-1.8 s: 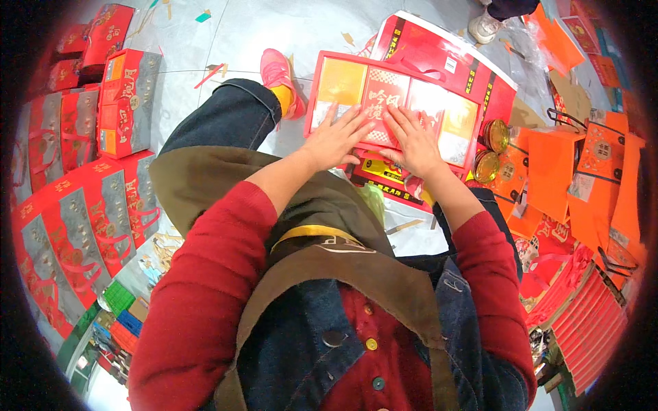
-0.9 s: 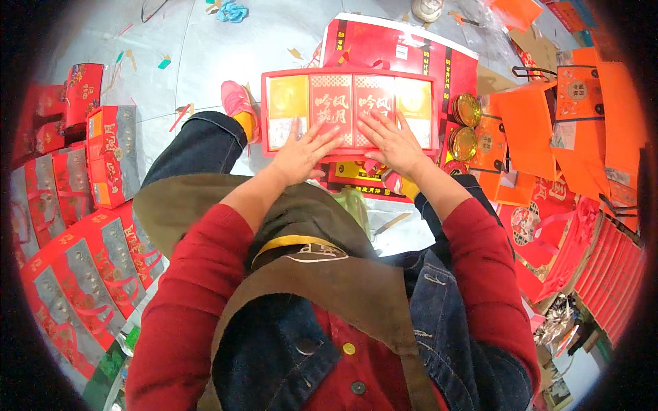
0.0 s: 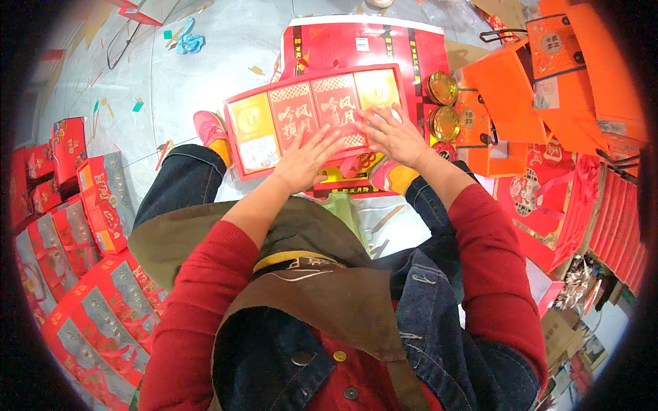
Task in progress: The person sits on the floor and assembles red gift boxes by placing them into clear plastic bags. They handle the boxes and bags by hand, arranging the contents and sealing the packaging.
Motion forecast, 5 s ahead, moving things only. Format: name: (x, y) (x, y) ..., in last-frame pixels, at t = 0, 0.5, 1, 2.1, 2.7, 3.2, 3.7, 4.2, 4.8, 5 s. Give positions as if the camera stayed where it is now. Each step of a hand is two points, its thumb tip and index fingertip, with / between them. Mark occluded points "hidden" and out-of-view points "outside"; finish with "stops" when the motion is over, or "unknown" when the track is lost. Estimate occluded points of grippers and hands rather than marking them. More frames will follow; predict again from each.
left hand: (323, 179)/(344, 141) (334, 167)/(349, 140) (348, 163)/(365, 137) (343, 164)/(363, 124) (349, 162)/(364, 124) (349, 160)/(364, 124) (350, 162)/(365, 133) (295, 140)/(282, 111) (277, 128)/(253, 104) (274, 130)/(254, 105)
right hand: (373, 147)/(358, 123) (365, 157)/(356, 136) (407, 137)/(407, 137) (371, 143)/(368, 143) (374, 142)/(373, 148) (372, 138)/(374, 148) (402, 138)/(401, 150) (377, 116)/(398, 89) (374, 116)/(383, 88) (371, 117)/(378, 91)

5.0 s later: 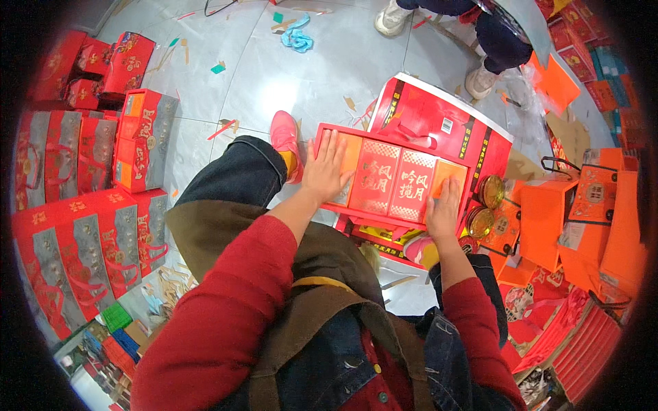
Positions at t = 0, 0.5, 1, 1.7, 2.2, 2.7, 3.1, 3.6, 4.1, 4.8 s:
red and silver gift box: (391, 179) (388, 175) (388, 177) (392, 167) (366, 141) (328, 112) (298, 75) (251, 39) (251, 24) (251, 24)
left hand: (349, 170)/(343, 139) (315, 163)/(311, 159) (308, 166)/(307, 166) (320, 169)/(321, 162) (290, 146)/(291, 143) (242, 118)/(254, 125) (234, 120)/(243, 115) (195, 78)/(209, 81) (195, 81)/(199, 80) unknown
right hand: (431, 197)/(447, 179) (453, 212)/(453, 209) (454, 210)/(451, 209) (447, 207)/(445, 203) (434, 185)/(431, 181) (406, 153)/(404, 148) (375, 92)/(376, 81) (301, 9)/(302, 5) (324, 84)/(329, 72) (522, 291)/(534, 276)

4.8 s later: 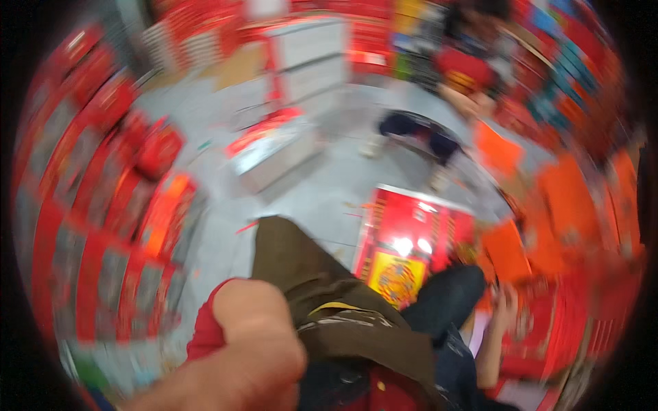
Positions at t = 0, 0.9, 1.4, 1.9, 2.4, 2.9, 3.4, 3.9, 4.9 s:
red and silver gift box: (172, 216) (168, 219) (178, 226) (207, 222) (323, 166) (392, 240) stops
right hand: (497, 268)/(500, 257) (407, 212)/(406, 202) (392, 225)/(393, 217) (474, 266)/(475, 261) (472, 265)/(472, 261) (515, 259)/(518, 254) (563, 155)/(576, 151) (564, 161)/(571, 160) (552, 155)/(564, 159)

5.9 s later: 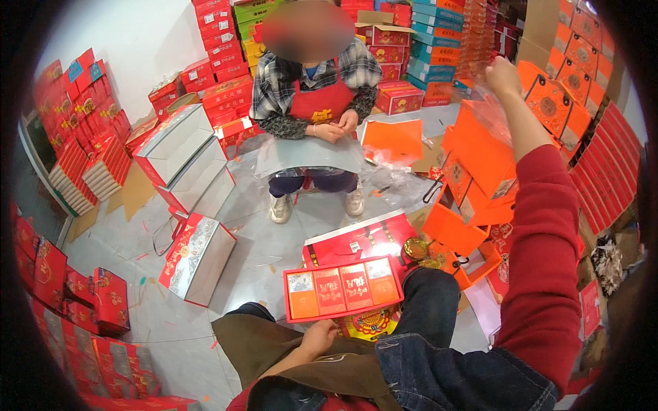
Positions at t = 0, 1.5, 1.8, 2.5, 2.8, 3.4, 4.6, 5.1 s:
clear plastic sheet: (491, 108) (510, 131) (508, 130) (507, 126) (500, 123) (536, 78) (348, 251) (375, 240)
left hand: (336, 332)/(334, 327) (321, 338)/(317, 335) (325, 337)/(321, 334) (324, 339)/(321, 335) (324, 339)/(321, 335) (333, 332)/(331, 329) (282, 270)/(299, 249) (338, 281)/(358, 282)
right hand: (487, 68)/(490, 67) (565, 151)/(564, 160) (566, 162)/(569, 166) (514, 160)/(512, 139) (512, 141)/(513, 137) (569, 57)/(553, 51) (438, 235)/(428, 230) (428, 232)/(414, 230)

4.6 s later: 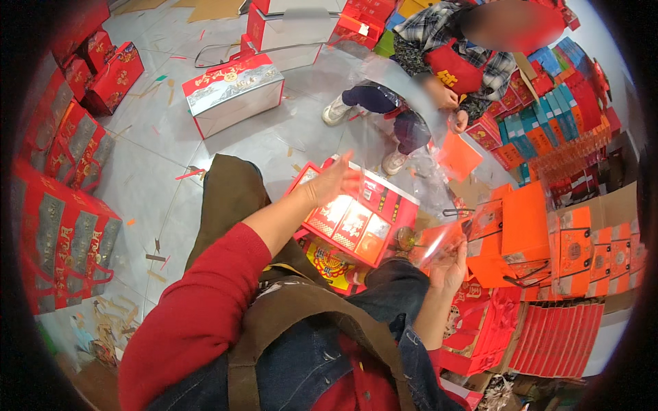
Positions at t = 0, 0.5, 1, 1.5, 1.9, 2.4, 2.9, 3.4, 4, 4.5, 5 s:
clear plastic sheet: (406, 195) (440, 207) (451, 187) (406, 169) (410, 178) (397, 145) (400, 151) (390, 167) (402, 163) (374, 134) (261, 151)
left hand: (346, 161)/(357, 157) (362, 209)/(364, 224) (389, 179)/(391, 155) (351, 129)/(354, 122) (384, 172)/(384, 158) (367, 173)/(366, 143) (369, 167)/(365, 153) (366, 166)/(356, 159) (382, 163)/(376, 160) (300, 30)/(304, 41) (191, 65)/(201, 73)
right hand: (468, 246)/(463, 236) (482, 237)/(478, 226) (482, 265)/(483, 255) (462, 253)/(467, 245) (428, 181)/(438, 151) (412, 183)/(412, 164) (421, 178)/(415, 159) (411, 174)/(410, 174) (414, 172)/(414, 172) (439, 195)/(436, 185) (346, 169)/(321, 163)

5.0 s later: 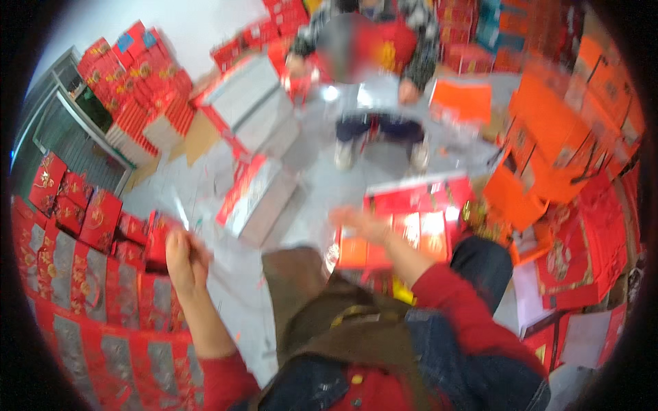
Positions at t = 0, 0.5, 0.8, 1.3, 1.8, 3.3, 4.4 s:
clear plastic sheet: (257, 247) (263, 259) (311, 197) (359, 169) (348, 205) (362, 190) (364, 201)
left hand: (177, 230)/(187, 229) (197, 254)/(209, 253) (229, 235)/(224, 224) (327, 184)/(326, 134) (348, 170)/(354, 152) (294, 177)/(301, 166) (338, 190)/(331, 189)
right hand: (350, 205)/(334, 212) (321, 208)/(300, 229) (390, 142)/(387, 154) (369, 133)/(382, 151) (375, 157)/(361, 93) (407, 169)/(398, 126) (396, 184)/(396, 178)

